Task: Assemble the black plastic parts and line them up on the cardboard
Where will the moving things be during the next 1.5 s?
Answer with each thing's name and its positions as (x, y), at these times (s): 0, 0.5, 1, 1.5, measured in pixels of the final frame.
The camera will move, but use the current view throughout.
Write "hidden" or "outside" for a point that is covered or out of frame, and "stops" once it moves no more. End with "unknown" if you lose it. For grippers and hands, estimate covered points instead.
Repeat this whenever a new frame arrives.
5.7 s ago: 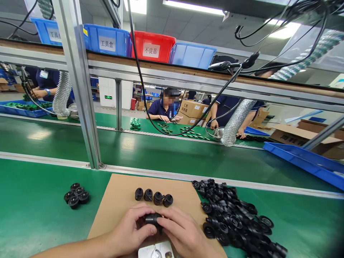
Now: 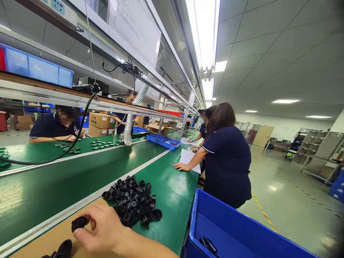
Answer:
black round plastic housing: (79, 224) (73, 235) (66, 248) (66, 248)

